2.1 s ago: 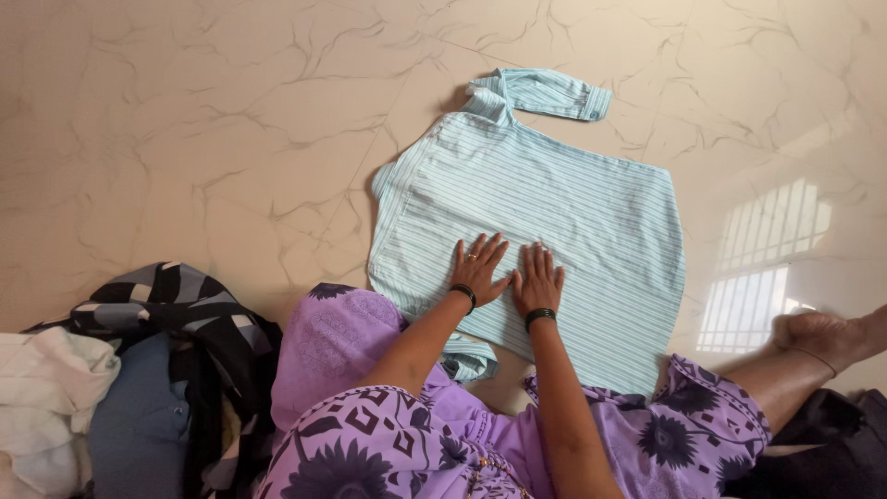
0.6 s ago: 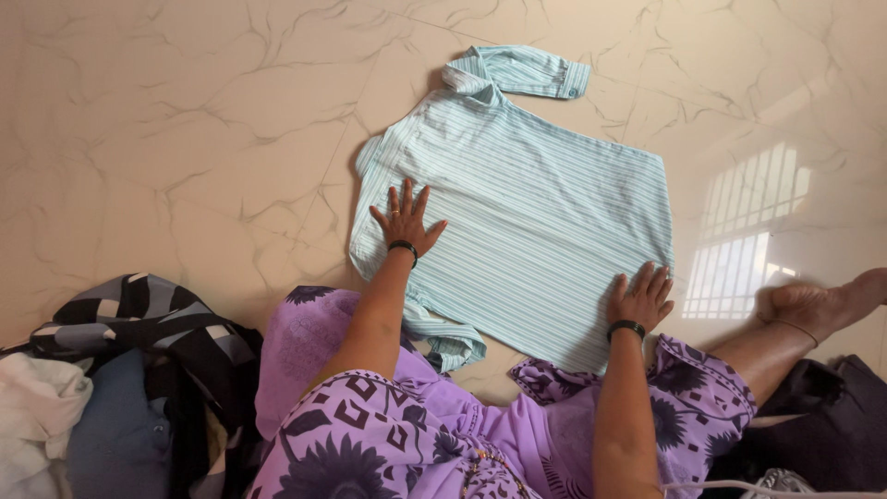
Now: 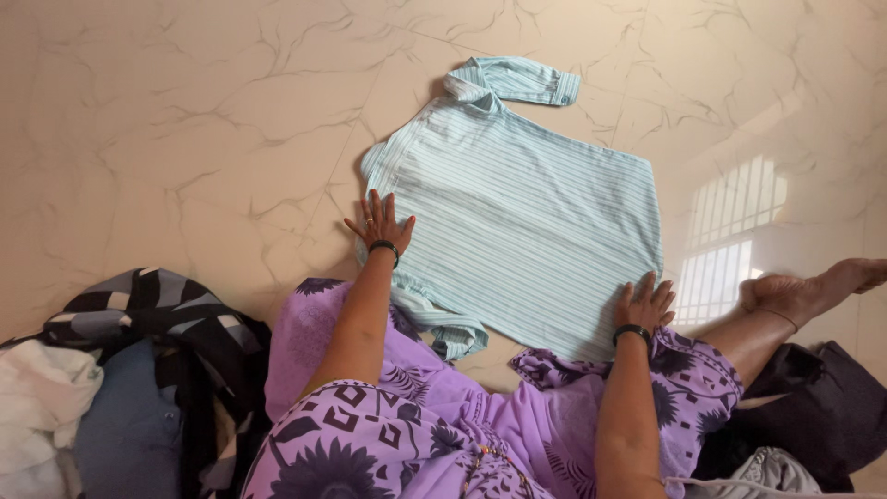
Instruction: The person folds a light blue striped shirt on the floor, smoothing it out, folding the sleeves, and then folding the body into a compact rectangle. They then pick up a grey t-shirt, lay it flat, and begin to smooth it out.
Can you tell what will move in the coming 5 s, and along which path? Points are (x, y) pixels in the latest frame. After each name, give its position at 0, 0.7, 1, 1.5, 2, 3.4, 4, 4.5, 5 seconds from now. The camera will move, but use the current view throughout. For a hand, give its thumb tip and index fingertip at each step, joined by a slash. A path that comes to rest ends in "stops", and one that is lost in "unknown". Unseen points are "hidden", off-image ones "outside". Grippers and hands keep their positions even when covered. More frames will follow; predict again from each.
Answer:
light blue striped shirt: (510, 225) (510, 225) (510, 225) (510, 225) (510, 225) (510, 225) (510, 225) (507, 201) (507, 199)
left hand: (414, 218)/(389, 191) (488, 269)/(467, 240) (458, 250)/(417, 235) (420, 238)/(372, 243) (482, 246)/(461, 211) (478, 249)/(458, 217) stops
right hand: (629, 280)/(654, 269) (530, 278)/(545, 255) (561, 279)/(584, 261) (617, 290)/(650, 285) (547, 271)/(566, 244) (608, 250)/(632, 232) (585, 211)/(609, 192) (628, 197)/(626, 188) (571, 214)/(572, 204)

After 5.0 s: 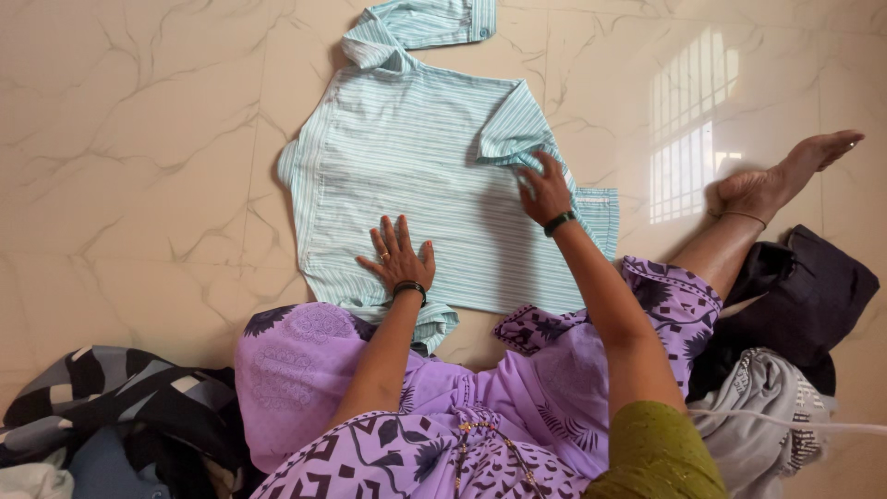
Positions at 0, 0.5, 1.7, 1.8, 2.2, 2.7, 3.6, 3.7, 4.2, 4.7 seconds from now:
right hand: (521, 183)/(520, 173) (561, 144)/(561, 101) (636, 181)/(643, 185) (639, 181)/(645, 185) (605, 184)/(613, 191) (590, 179)/(610, 166) (588, 195)/(621, 180) (531, 196)/(557, 173) (427, 191)/(425, 164) (386, 192)/(379, 165)

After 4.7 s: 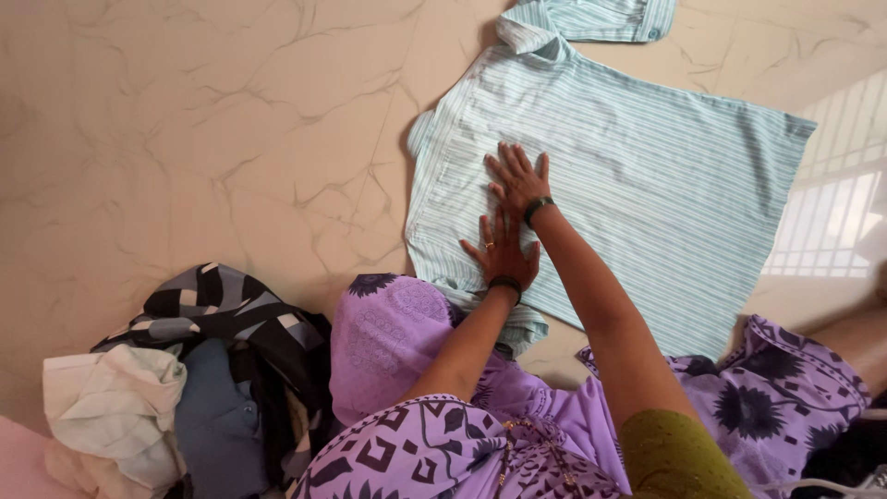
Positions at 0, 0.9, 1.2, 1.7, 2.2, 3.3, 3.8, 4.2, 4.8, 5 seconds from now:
left hand: (536, 245)/(510, 209) (535, 245)/(512, 211) (531, 244)/(508, 209) (528, 245)/(503, 209) (527, 244)/(503, 208) (524, 243)/(501, 209) (512, 234)/(483, 205) (459, 213)/(414, 205) (419, 207)/(411, 216) (426, 215)/(420, 232)
right hand: (490, 184)/(489, 154) (523, 198)/(535, 167) (671, 190)/(693, 165) (578, 189)/(585, 160) (600, 196)/(619, 167) (603, 259)/(631, 237) (678, 288)/(721, 280) (676, 290)/(719, 284) (712, 295)/(752, 293) (715, 305)/(766, 313)

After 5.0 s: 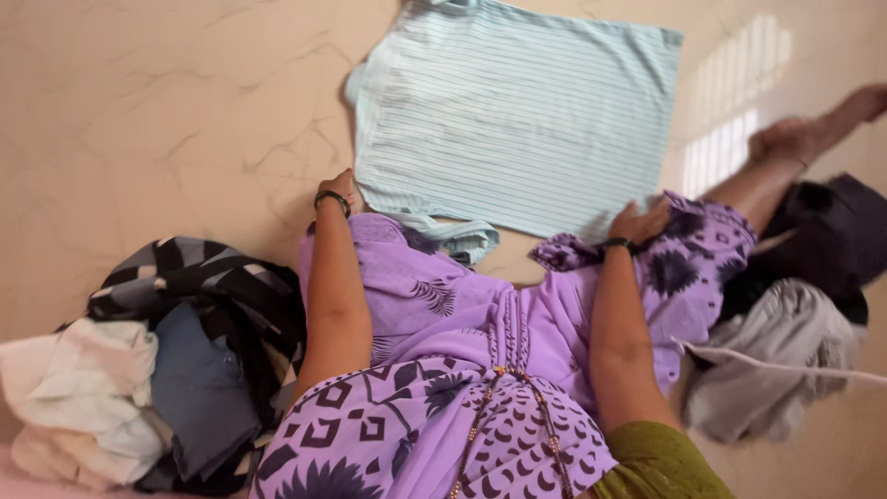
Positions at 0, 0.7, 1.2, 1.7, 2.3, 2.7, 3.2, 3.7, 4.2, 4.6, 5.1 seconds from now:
light blue striped shirt: (510, 119) (514, 115) (508, 108) (496, 87) (482, 74) (483, 70) (477, 71) (485, 83) (488, 96) (489, 113) (493, 129)
left hand: (351, 167)/(350, 186) (386, 199)/(378, 200) (373, 175)/(378, 178) (351, 124)/(361, 126) (344, 92)/(342, 93) (351, 91)/(350, 85) (323, 96)/(318, 83) (357, 135)/(341, 144) (355, 130)/(354, 137) (348, 156)/(351, 158) (355, 160)/(331, 175)
right hand: (634, 196)/(677, 192) (625, 226)/(640, 215) (642, 204)/(662, 202) (648, 177)/(651, 175) (643, 166)/(648, 155) (629, 159)/(648, 147) (630, 177)/(665, 172) (619, 180)/(642, 183) (623, 182)/(637, 187) (620, 189)/(638, 187) (622, 196)/(654, 188)

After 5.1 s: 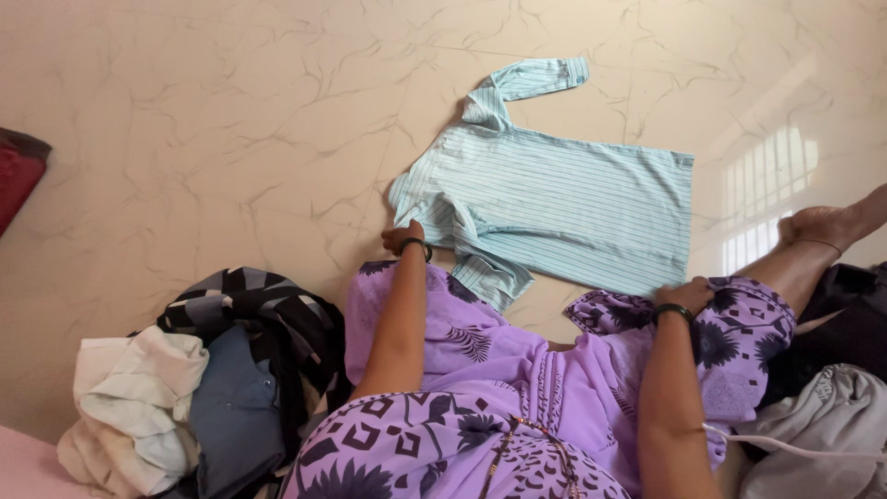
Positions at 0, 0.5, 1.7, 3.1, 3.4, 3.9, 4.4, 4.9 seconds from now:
left hand: (413, 217)/(388, 228) (455, 198)/(445, 215) (437, 208)/(407, 184) (403, 192)/(404, 194) (410, 194)/(402, 196) (417, 211)/(403, 201) (404, 208)/(396, 207) (404, 227)/(391, 224)
right hand: (666, 282)/(700, 278) (551, 267)/(563, 251) (524, 147)/(520, 116) (632, 250)/(638, 242) (694, 260)/(697, 251) (677, 255)/(688, 251) (679, 250)/(696, 248) (667, 266)/(679, 265)

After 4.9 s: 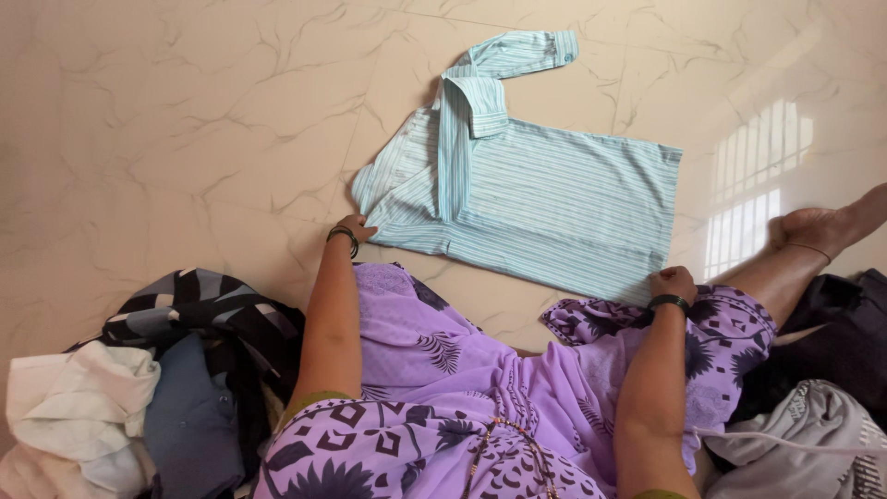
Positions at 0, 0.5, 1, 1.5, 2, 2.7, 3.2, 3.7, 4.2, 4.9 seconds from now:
left hand: (382, 229)/(369, 224) (380, 240)/(369, 234) (378, 252)/(369, 242) (368, 241)/(366, 235) (506, 265)/(513, 239) (509, 269)/(502, 234) (489, 248)/(452, 222) (447, 233)/(400, 237) (428, 231)/(382, 210) (401, 187)/(400, 177)
right hand: (650, 269)/(662, 268) (663, 259)/(672, 259) (658, 272)/(677, 266) (655, 261)/(683, 250) (509, 262)/(515, 235) (545, 257)/(560, 229) (586, 252)/(607, 225) (623, 249)/(653, 231) (634, 249)/(668, 236) (642, 249)/(672, 237)

